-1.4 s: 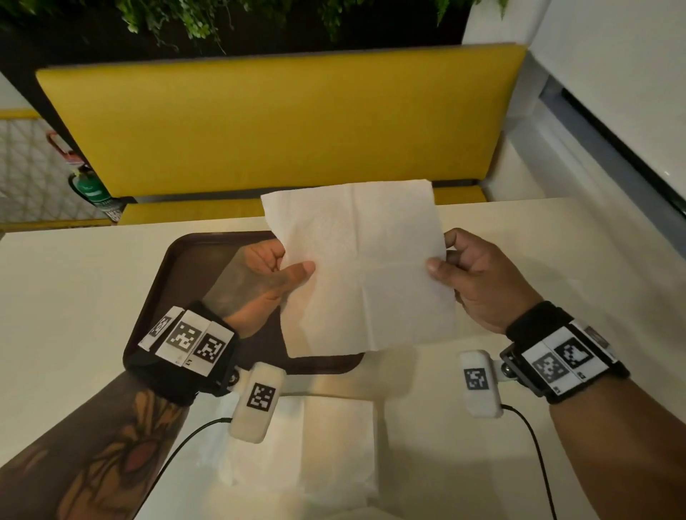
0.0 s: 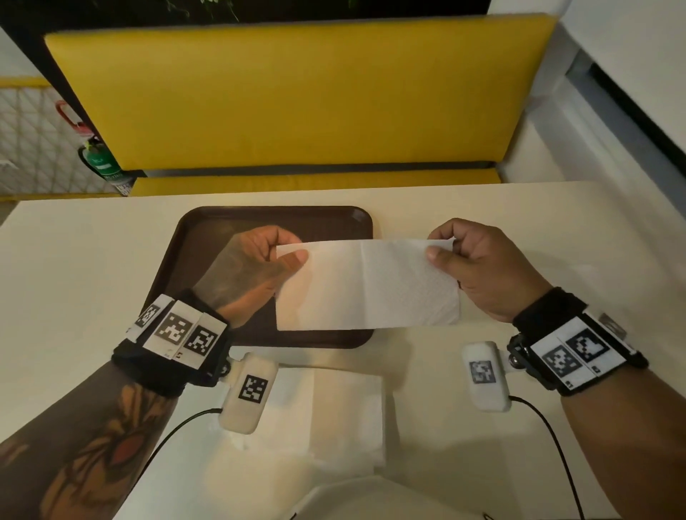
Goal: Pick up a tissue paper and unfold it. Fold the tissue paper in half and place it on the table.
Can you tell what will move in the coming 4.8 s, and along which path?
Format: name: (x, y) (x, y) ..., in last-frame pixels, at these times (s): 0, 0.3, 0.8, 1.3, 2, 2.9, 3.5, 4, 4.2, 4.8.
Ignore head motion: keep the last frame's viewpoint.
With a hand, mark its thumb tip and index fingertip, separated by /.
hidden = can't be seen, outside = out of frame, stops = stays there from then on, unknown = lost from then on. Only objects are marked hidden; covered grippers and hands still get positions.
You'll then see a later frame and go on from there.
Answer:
white tissue paper: (366, 284) (322, 356) (295, 424) (296, 417) (370, 408) stops
white tissue paper: hidden hidden (567, 319) (567, 319) (567, 319) (497, 296) (437, 267) (426, 255) (427, 237) (419, 248)
left hand: (302, 251)/(301, 252) (281, 324)/(278, 303) (276, 391)/(267, 371) (303, 404)/(310, 375) (383, 297)/(382, 289) (404, 321)/(400, 313) (443, 278)/(402, 246) (414, 225)/(430, 224) (389, 205)/(409, 197) (363, 225)/(337, 163)
right hand: (429, 253)/(428, 255) (390, 326)/(391, 320) (359, 397)/(364, 389) (324, 417)/(322, 387) (414, 302)/(432, 304) (500, 312)/(505, 304) (467, 276)/(474, 282) (497, 237)/(463, 265) (493, 235)/(459, 234) (509, 226)/(492, 223)

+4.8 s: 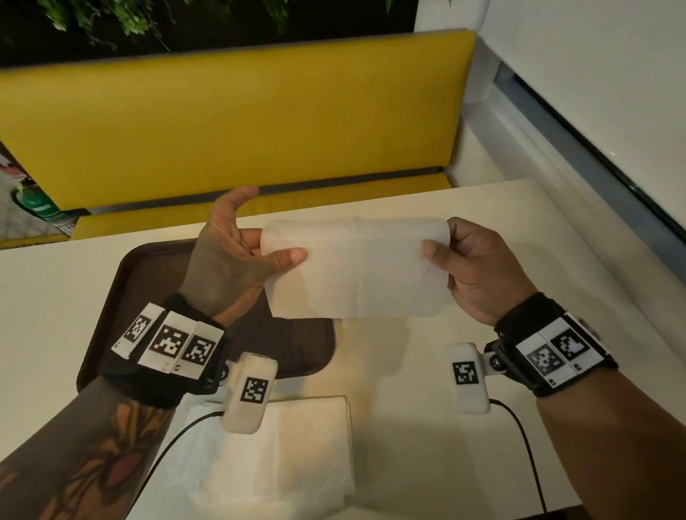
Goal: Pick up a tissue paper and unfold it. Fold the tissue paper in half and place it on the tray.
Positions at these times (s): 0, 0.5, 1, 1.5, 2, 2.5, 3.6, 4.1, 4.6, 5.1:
white tissue paper: (357, 268) (353, 266) (346, 263) (335, 301) (285, 429) (276, 449) hidden hidden hidden hidden
stack of folded white tissues: (273, 455) (273, 455) (273, 455) (273, 455) (273, 455) (273, 455) (266, 459) (259, 446) (233, 339) (239, 327)
left hand: (296, 253)/(264, 193) (296, 243)/(282, 226) (279, 241)/(273, 238) (273, 280)/(266, 257) (236, 423)/(223, 398) (237, 442)/(213, 401) (234, 459)/(206, 435) (216, 455)/(216, 424) (195, 336)/(181, 326) (201, 328)/(175, 313)
right hand: (429, 242)/(420, 237) (416, 239)/(413, 231) (413, 233)/(415, 236) (393, 276)/(395, 276) (325, 395)/(332, 391) (315, 433)/(321, 406) (303, 457)/(314, 424) (296, 439)/(298, 414) (277, 323)/(285, 299) (280, 306)/(296, 282)

